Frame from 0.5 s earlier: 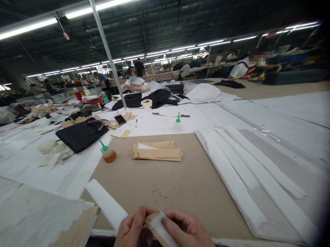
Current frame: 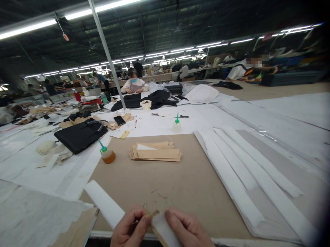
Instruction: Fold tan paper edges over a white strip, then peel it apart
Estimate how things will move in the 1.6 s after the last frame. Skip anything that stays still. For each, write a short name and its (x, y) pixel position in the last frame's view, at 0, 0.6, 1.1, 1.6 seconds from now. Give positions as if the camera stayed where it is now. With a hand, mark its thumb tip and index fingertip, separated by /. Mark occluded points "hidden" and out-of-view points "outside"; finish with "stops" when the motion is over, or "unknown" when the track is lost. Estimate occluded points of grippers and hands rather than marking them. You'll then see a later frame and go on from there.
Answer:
tan paper strip with white lining: (165, 232) (161, 229) (163, 222) (168, 185)
right hand: (164, 212)/(158, 229) (160, 222)/(162, 232) (162, 215)/(164, 225) (187, 183)/(185, 189)

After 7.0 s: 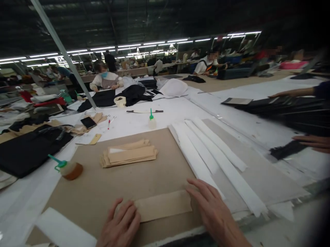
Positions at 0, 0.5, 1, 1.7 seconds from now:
tan paper strip with white lining: (162, 205) (155, 206) stops
white fabric strip: (67, 231) (67, 231) (70, 236) (42, 246)
left hand: (131, 217)/(138, 214) (85, 233)/(94, 228) (66, 245)/outside outside/(15, 232)

